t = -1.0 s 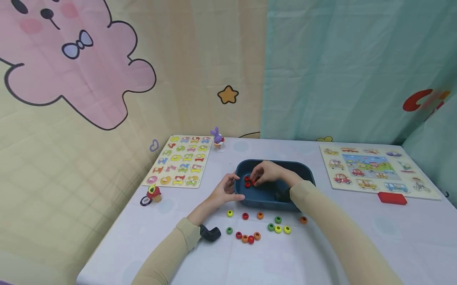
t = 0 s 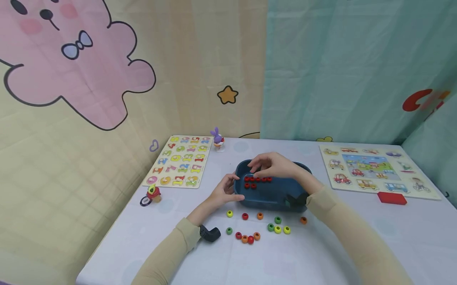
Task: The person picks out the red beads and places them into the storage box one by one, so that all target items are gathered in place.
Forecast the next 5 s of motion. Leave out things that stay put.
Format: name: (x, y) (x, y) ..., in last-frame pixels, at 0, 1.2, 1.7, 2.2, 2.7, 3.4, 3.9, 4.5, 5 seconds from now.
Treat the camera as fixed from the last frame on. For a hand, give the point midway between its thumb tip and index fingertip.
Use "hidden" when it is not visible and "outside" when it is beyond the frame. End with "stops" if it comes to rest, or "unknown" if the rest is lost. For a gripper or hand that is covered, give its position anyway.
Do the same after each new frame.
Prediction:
red bead: (245, 215) (245, 215) (245, 216) (245, 215) (256, 175) (259, 179) (258, 185) stops
right hand: (251, 173) (241, 218) (242, 219) (242, 217) (254, 176) (257, 179) (255, 184) (255, 174) (254, 206)

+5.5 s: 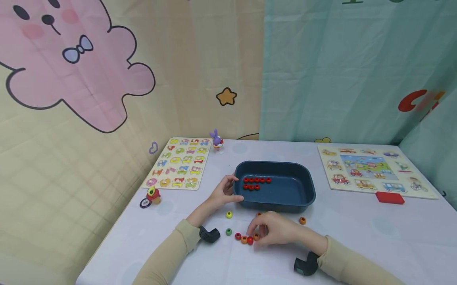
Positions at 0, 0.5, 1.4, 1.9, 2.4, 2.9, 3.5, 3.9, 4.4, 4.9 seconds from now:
red bead: (250, 241) (249, 240) (265, 178) (262, 171) (263, 184) stops
right hand: (249, 242) (246, 243) (263, 180) (260, 173) (261, 184) (260, 185) (253, 187) (241, 225) (230, 238) (230, 237)

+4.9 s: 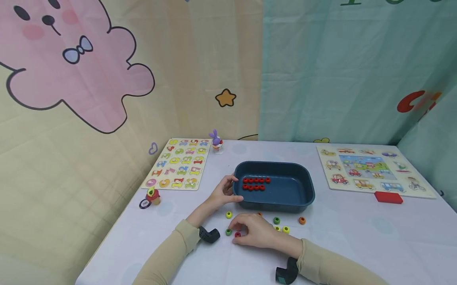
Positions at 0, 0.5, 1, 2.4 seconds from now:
red bead: (237, 235) (242, 225) (263, 170) (268, 187)
right hand: (230, 237) (236, 226) (258, 171) (263, 186)

